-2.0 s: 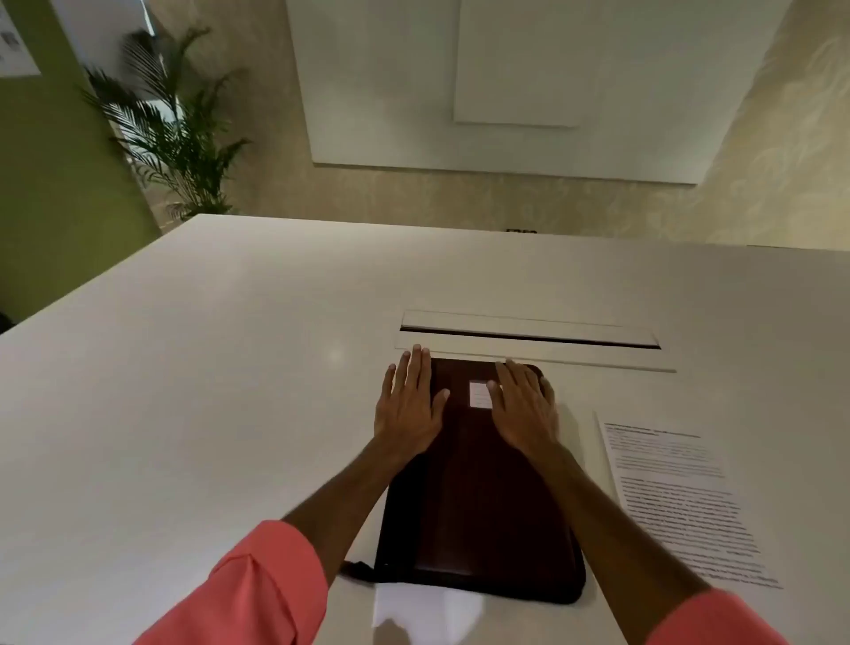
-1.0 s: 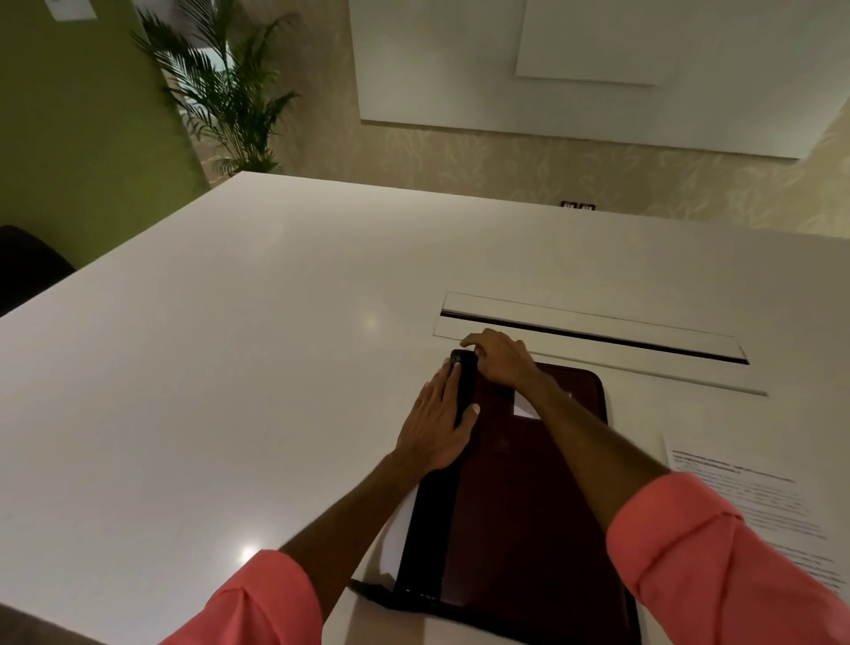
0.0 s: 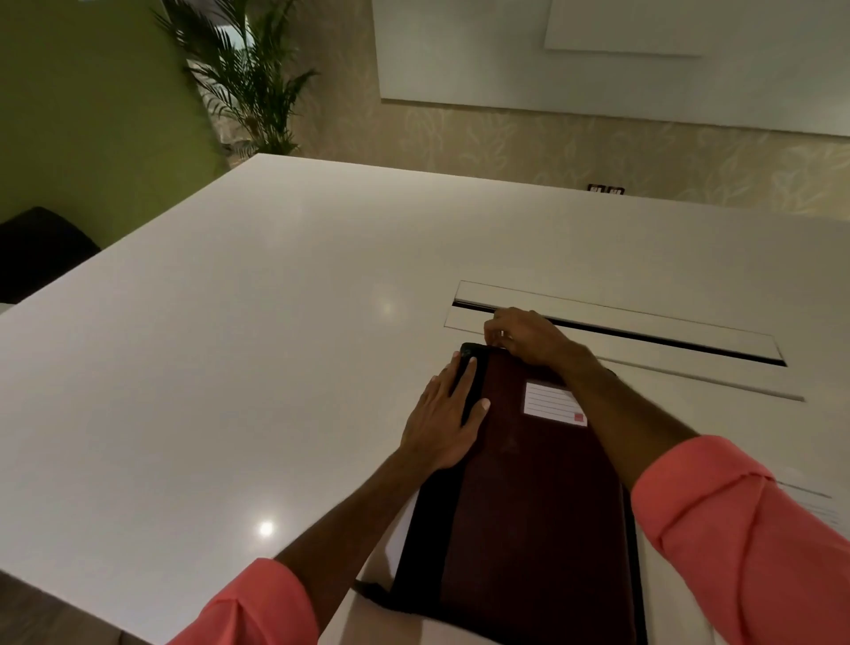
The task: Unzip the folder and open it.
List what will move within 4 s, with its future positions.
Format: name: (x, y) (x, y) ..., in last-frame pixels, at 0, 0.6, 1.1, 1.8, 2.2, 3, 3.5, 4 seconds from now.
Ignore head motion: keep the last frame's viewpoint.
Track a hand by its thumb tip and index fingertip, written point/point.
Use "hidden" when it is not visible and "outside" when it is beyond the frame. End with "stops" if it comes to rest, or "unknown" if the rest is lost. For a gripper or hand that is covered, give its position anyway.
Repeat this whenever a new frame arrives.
maroon zippered folder: (529, 495) (527, 495) (526, 493) (524, 490) (525, 491) (528, 497) (526, 503) (524, 513)
left hand: (484, 397)/(468, 354) (486, 399)/(471, 356) (485, 399)/(471, 358) (487, 404)/(468, 365) (485, 419)/(468, 379) (469, 489)/(464, 435) (468, 491)/(463, 437) (457, 493)/(457, 440)
right hand: (499, 338)/(497, 343) (590, 353)/(582, 358) (634, 381)/(627, 378) (653, 461)/(647, 459) (654, 489)/(645, 483) (659, 568)/(650, 566) outside outside

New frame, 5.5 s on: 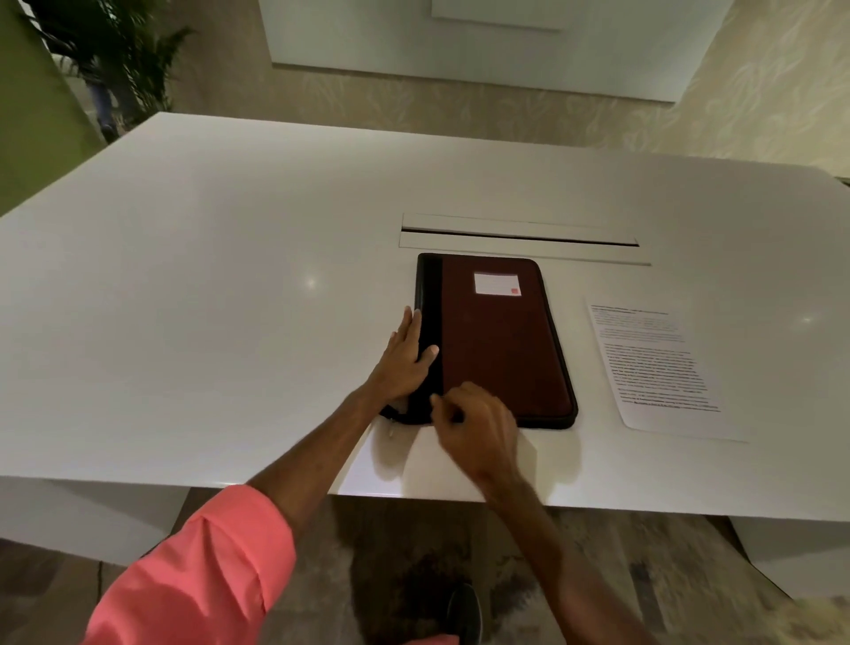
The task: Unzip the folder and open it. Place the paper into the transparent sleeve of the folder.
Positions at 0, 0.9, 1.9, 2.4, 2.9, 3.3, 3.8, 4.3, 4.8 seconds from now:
maroon zippered folder: (489, 340) (491, 336) (421, 330) (409, 344) stops
left hand: (434, 347)/(418, 311) (449, 317)/(429, 291) (300, 245)/(313, 229) (296, 320)/(263, 299) (310, 321)/(275, 301) (436, 311)/(409, 284) (583, 336)/(568, 304) (617, 356)/(610, 323) (620, 356)/(611, 325)
right hand: (438, 398)/(443, 414) (552, 324)/(557, 336) (370, 334)/(375, 300) (358, 353)/(364, 322) (365, 353)/(371, 322) (483, 343)/(487, 315) (628, 350)/(634, 329) (697, 362)/(703, 355) (698, 353)/(709, 351)

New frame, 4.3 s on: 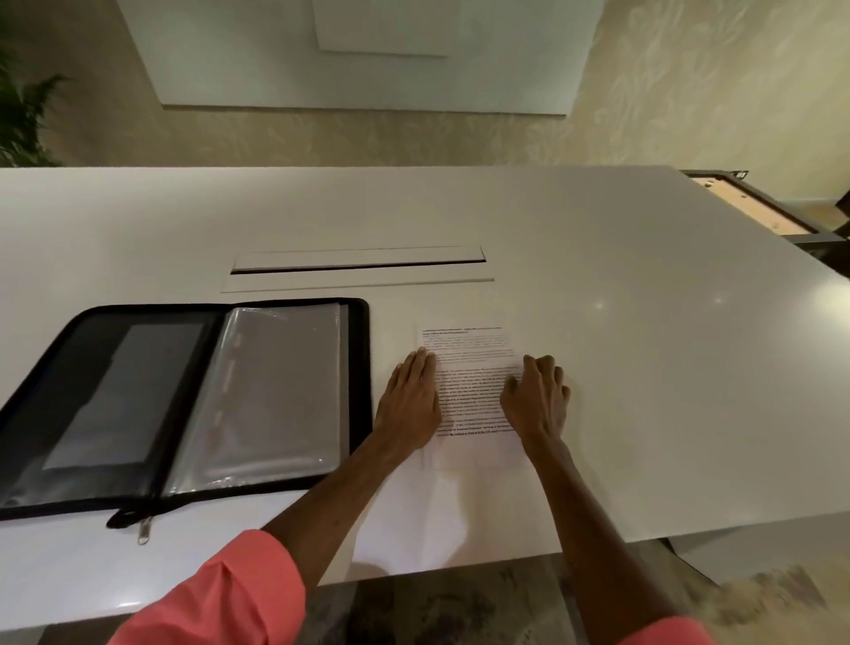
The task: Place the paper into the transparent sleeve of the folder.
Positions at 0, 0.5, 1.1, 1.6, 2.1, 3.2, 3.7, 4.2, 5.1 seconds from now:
printed sheet of paper: (474, 390) (478, 389) (475, 355) (499, 299) (487, 301) (269, 305) (284, 252) (342, 238) (351, 209)
left hand: (433, 386)/(428, 351) (435, 386)/(429, 352) (434, 328)/(423, 324) (439, 281)/(443, 258) (434, 305)/(441, 285) (216, 303)/(229, 288) (196, 291)/(214, 295) (254, 323)/(261, 304) (267, 315)/(272, 309)
right hand: (515, 381)/(525, 371) (517, 371)/(532, 366) (512, 340)/(516, 332) (535, 297)/(538, 282) (516, 328)/(512, 302) (291, 295)/(292, 290) (308, 260)/(310, 251) (350, 265)/(356, 255) (358, 239)/(361, 233)

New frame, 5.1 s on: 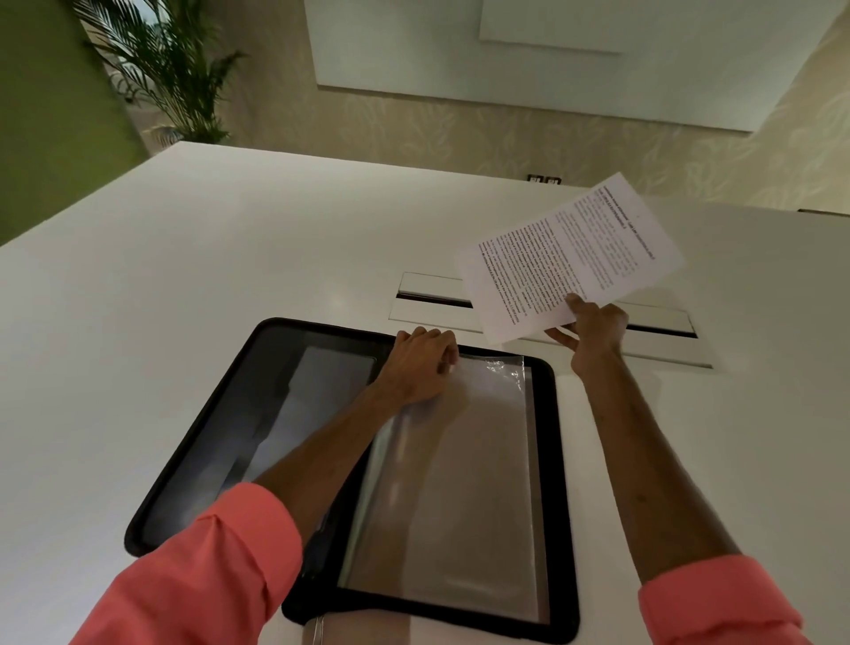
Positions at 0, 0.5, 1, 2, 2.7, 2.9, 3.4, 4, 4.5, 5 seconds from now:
printed sheet of paper: (567, 259) (514, 246) (508, 249) (491, 277) (484, 275) (484, 278) (489, 284) (472, 302) (465, 343) (465, 359)
left hand: (444, 365)/(451, 359) (457, 365)/(468, 358) (465, 370)/(472, 356) (424, 344)/(423, 340) (401, 335)/(406, 336) (400, 336)/(406, 337) (401, 340)/(406, 339) (435, 350)/(435, 343) (432, 350)/(446, 346) (445, 349)/(444, 345)
right hand: (568, 298)/(575, 292) (527, 287)/(529, 282) (530, 289)/(534, 280) (519, 292)/(521, 286) (514, 289)/(514, 281) (514, 292)/(514, 285) (518, 297)/(518, 290) (500, 303)/(499, 295) (499, 343)/(493, 328) (504, 312)/(498, 306)

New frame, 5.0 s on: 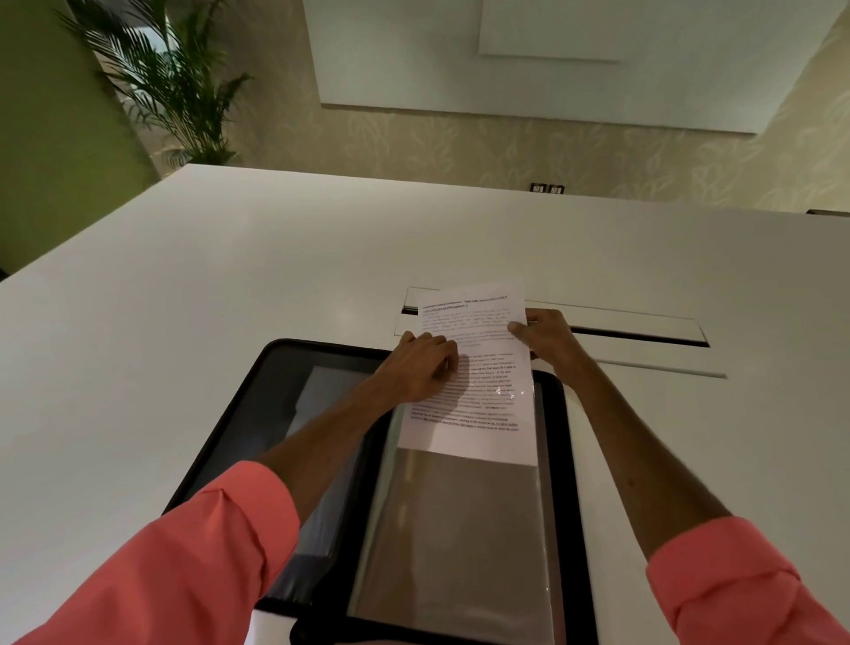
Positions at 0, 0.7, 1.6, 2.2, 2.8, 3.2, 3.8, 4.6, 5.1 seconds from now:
printed sheet of paper: (471, 375) (465, 405) (467, 459) (463, 484) (460, 506) stops
left hand: (451, 365)/(451, 361) (447, 364)/(450, 360) (451, 365)/(452, 359) (447, 365)/(450, 364) (447, 377)/(454, 365) (456, 379)/(456, 367) (442, 387)/(441, 353) (357, 438)/(352, 391) (218, 457)/(207, 418)
right hand: (511, 326)/(504, 320) (510, 331)/(502, 317) (505, 363)/(491, 357) (478, 379)/(486, 373) (483, 384)/(494, 374) (502, 374)/(508, 373) (508, 388)/(506, 371) (423, 425)/(449, 395) (278, 469)/(307, 428)

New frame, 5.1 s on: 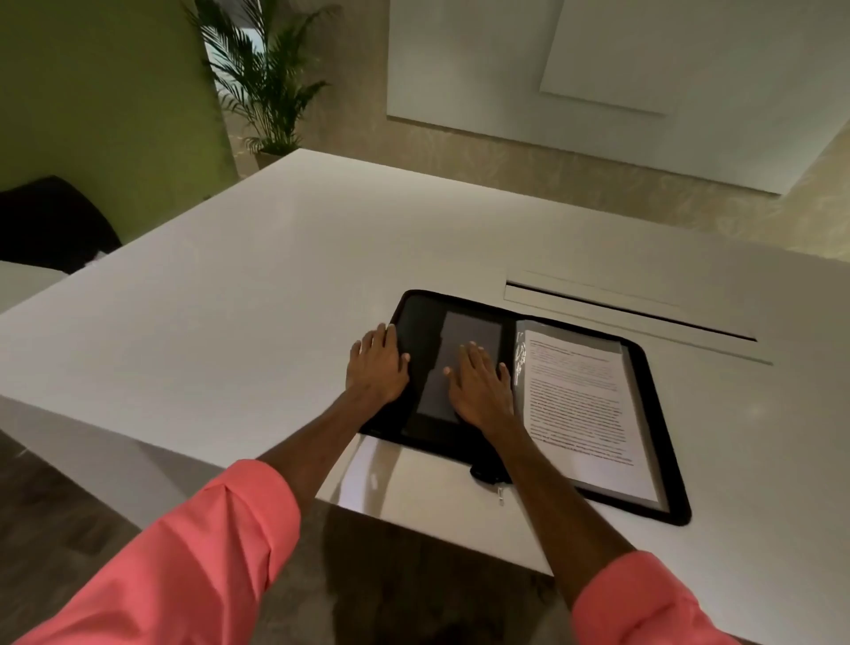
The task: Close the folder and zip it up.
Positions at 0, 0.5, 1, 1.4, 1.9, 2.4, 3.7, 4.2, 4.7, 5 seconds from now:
maroon zippered folder: (507, 399) (506, 398) (549, 387) (597, 399) (602, 404) (586, 411) (605, 417) stops
left hand: (404, 354)/(389, 327) (377, 332)/(382, 320) (453, 263)/(468, 253) (603, 322)/(605, 295) (611, 388)/(604, 358) (587, 408)/(575, 372) (491, 467)/(503, 463) (494, 465)/(503, 462) (498, 462)/(495, 463) (493, 460)/(495, 465)
right hand: (450, 367)/(464, 346) (435, 368)/(452, 343) (497, 300)/(498, 296) (641, 282)/(628, 297) (676, 388)/(669, 396) (641, 417)/(655, 399) (504, 483)/(515, 490) (506, 481)/(513, 488) (537, 489)/(544, 501) (590, 505)/(597, 521)

